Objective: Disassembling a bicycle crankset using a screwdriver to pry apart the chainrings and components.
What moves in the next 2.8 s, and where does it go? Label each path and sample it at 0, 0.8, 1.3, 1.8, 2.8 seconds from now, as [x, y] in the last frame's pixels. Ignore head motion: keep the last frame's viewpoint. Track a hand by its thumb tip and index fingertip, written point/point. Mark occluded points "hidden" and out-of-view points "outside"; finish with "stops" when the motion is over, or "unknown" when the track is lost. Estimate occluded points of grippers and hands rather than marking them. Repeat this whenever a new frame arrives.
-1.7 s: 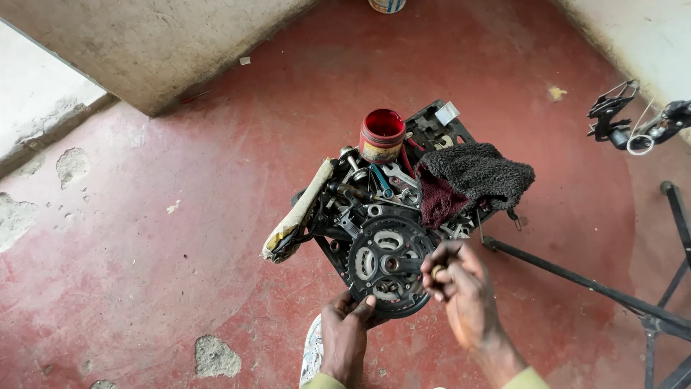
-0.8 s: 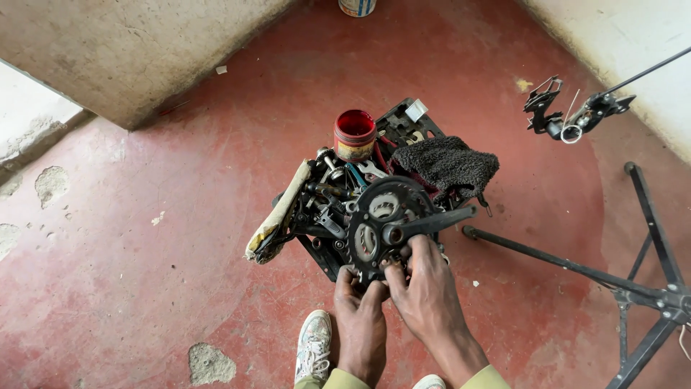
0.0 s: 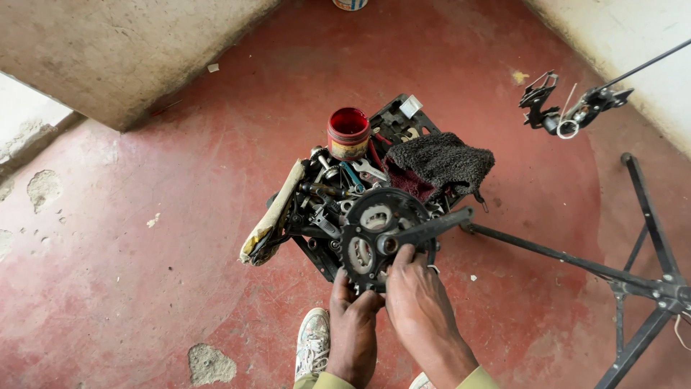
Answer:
black bicycle crankset: [389, 244] [268, 277] [321, 335] [435, 327] [414, 296]
handful of small dark nuts and bolts: hidden [411, 284] [451, 317] [532, 387] [449, 321]
left hand: [382, 299]/[375, 266] [270, 329]/[252, 313] outside/[303, 364] [440, 368]/[420, 351] [421, 320]/[410, 303]
right hand: [392, 268]/[402, 265] [408, 266]/[396, 270] [463, 295]/[445, 302] [543, 376]/[527, 370] [452, 327]/[456, 312]

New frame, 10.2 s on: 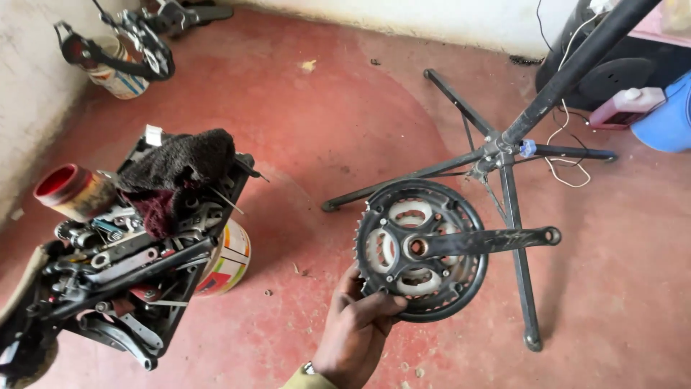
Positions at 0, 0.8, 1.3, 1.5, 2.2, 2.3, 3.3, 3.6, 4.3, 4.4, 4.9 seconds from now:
black bicycle crankset: [419, 249] [374, 260] [328, 290] [315, 290] [288, 298] [273, 296] outside outside outside [28, 256] [247, 271]
yellow and black screwdriver: hidden hidden hidden hidden hidden hidden hidden hidden [77, 194] [107, 219] outside
left hand: [403, 301]/[393, 262] [343, 267]/[337, 277] [244, 287]/[288, 280] [234, 285]/[288, 263] [272, 327]/[286, 304] [259, 317]/[270, 303] outside outside [3, 289]/outside [33, 284]/[39, 262] [247, 301]/[256, 282]
right hand: [604, 380]/[603, 369] [537, 329]/[538, 318] [362, 346]/[370, 340] [352, 345]/[363, 364] [324, 357]/outside [302, 360]/outside [44, 284]/[57, 273] [14, 296]/[24, 273] [54, 182]/[77, 195] [64, 197]/[94, 178] outside/[399, 388]

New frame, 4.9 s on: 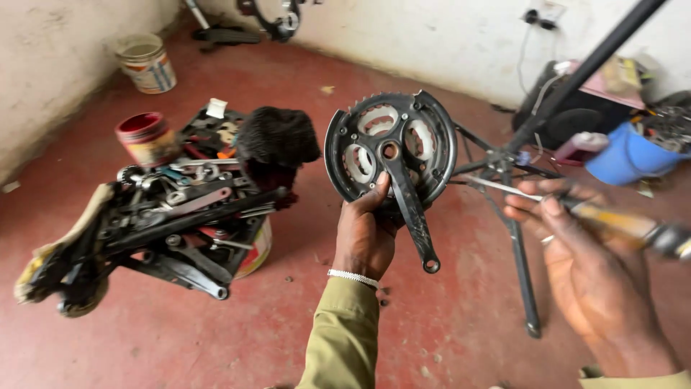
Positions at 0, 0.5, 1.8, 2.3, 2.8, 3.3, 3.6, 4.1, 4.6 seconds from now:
black bicycle crankset: [390, 151] [460, 191] [453, 186] [405, 168] [429, 201] [434, 210] [427, 217] [467, 209] [462, 229]
yellow and black screwdriver: [578, 209] [611, 258] [487, 256] [550, 221] [570, 233] [539, 222] [538, 219] [458, 237] [450, 253]
left hand: [388, 176]/[391, 166] [460, 234]/[456, 216] [454, 211]/[438, 189] [378, 176]/[380, 160] [401, 180]/[402, 190] [416, 192]/[411, 199] [411, 196]/[400, 202] [438, 207]/[457, 186] [442, 195]/[455, 206]
right hand: [548, 207]/[543, 187] [579, 255]/[590, 231] [472, 242]/[468, 254] [531, 248]/[538, 204] [580, 232]/[558, 219] [544, 223]/[533, 210] [544, 215]/[537, 213] [441, 249]/[444, 229] [449, 261]/[442, 243]

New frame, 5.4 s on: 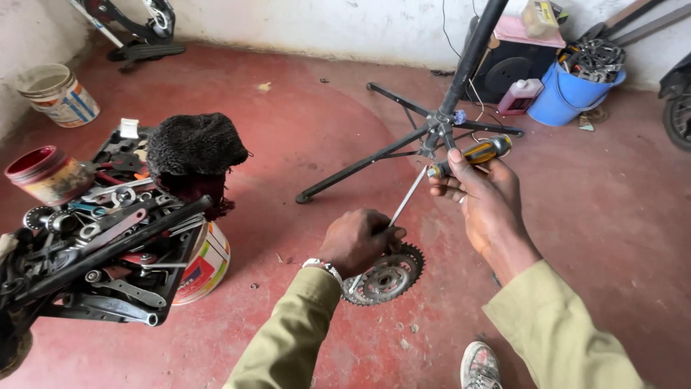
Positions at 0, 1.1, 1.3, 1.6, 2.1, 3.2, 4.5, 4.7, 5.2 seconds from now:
black bicycle crankset: [383, 276] [381, 272] [380, 267] [390, 253] [395, 255] [379, 195] [362, 199] [357, 196] [356, 199]
yellow and black screwdriver: [445, 168] [454, 163] [442, 169] [411, 181] [427, 191] [468, 150] [436, 184] [442, 188] [431, 198]
left hand: [400, 229]/[397, 248] [401, 232]/[397, 252] [398, 227]/[397, 245] [403, 215]/[395, 226] [417, 245]/[410, 219] [367, 180]/[360, 166] [342, 180]/[340, 166] stops
right hand: [452, 152]/[455, 160] [464, 144]/[465, 145] [440, 154]/[448, 148] [398, 183]/[408, 171] [423, 175]/[437, 177] [491, 139]/[543, 123] [470, 191]/[483, 190] [478, 207]/[484, 187] [451, 209]/[451, 200]

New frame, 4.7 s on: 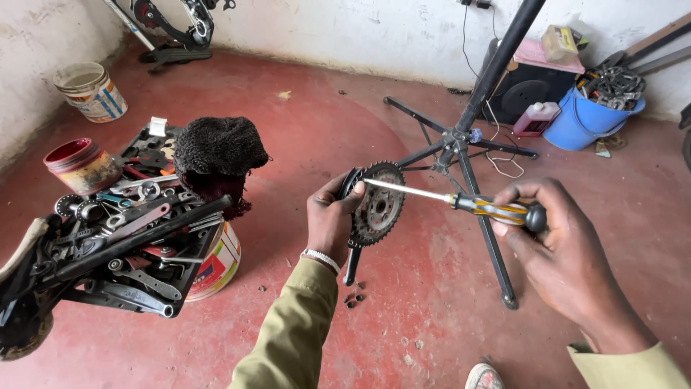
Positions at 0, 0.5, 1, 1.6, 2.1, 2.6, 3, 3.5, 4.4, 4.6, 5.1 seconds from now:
black bicycle crankset: [376, 205] [374, 208] [373, 203] [373, 210] [374, 207] [377, 207] [375, 204] [382, 212] [405, 224] [405, 216] [401, 210]
yellow and black screwdriver: [462, 202] [451, 211] [456, 212] [443, 215] [445, 223] [447, 217] [442, 222] [457, 215] [449, 236] [472, 213] [475, 222]
left hand: [364, 185]/[363, 171] [363, 187]/[361, 174] [362, 188]/[363, 172] [359, 193]/[358, 176] [358, 190]/[356, 173] [358, 190]/[358, 174] [355, 189]/[355, 174] [363, 193]/[365, 180] [384, 198]/[382, 199] [379, 193]/[381, 179] [377, 192]/[375, 178]
right hand: [497, 223]/[504, 203] [471, 223]/[471, 214] [495, 204]/[489, 197] [460, 227]/[455, 220] [457, 228]/[456, 239] [480, 203]/[473, 205] [457, 229]/[450, 230] [513, 189]/[481, 207] [465, 248]/[469, 241] [502, 223]/[477, 213] [482, 229]/[474, 227]

